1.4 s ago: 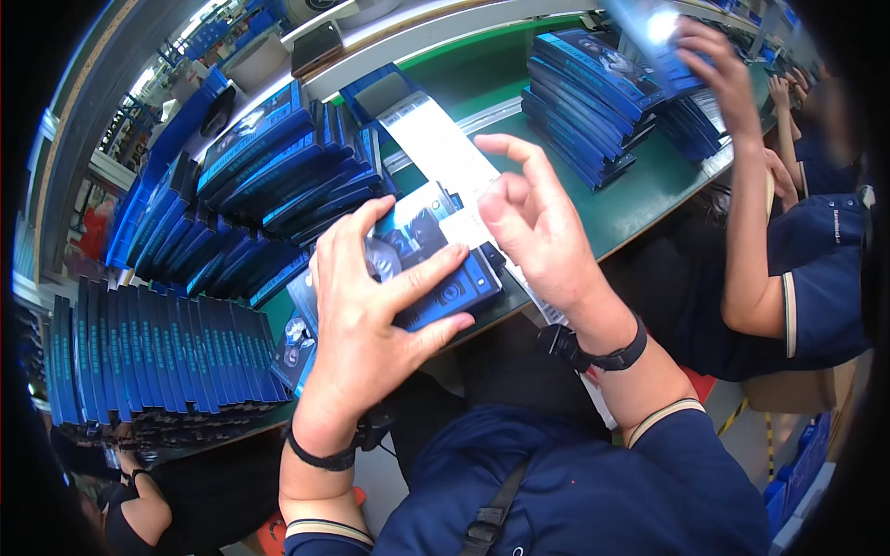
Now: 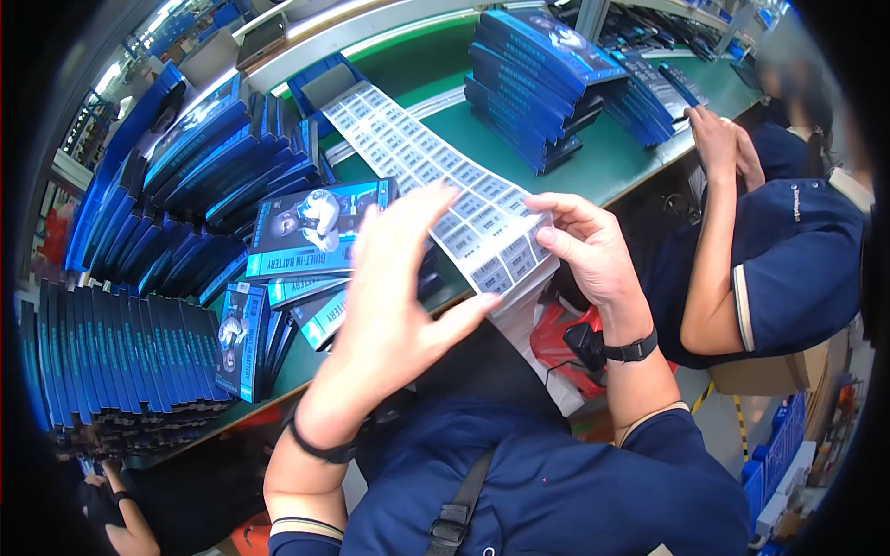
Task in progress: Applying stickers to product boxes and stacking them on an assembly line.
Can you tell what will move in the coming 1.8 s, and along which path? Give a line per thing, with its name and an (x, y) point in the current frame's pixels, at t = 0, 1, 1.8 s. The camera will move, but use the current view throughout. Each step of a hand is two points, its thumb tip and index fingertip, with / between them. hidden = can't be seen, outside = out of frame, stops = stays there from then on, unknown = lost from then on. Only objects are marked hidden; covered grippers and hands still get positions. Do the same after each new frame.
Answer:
small barcode sticker: hidden (531, 244) (531, 225)
left hand: (478, 290)/(449, 198) (518, 230)/(520, 229) (540, 285)/(509, 250)
right hand: (536, 235)/(523, 201) (570, 225)/(579, 193) (549, 200)/(526, 127)

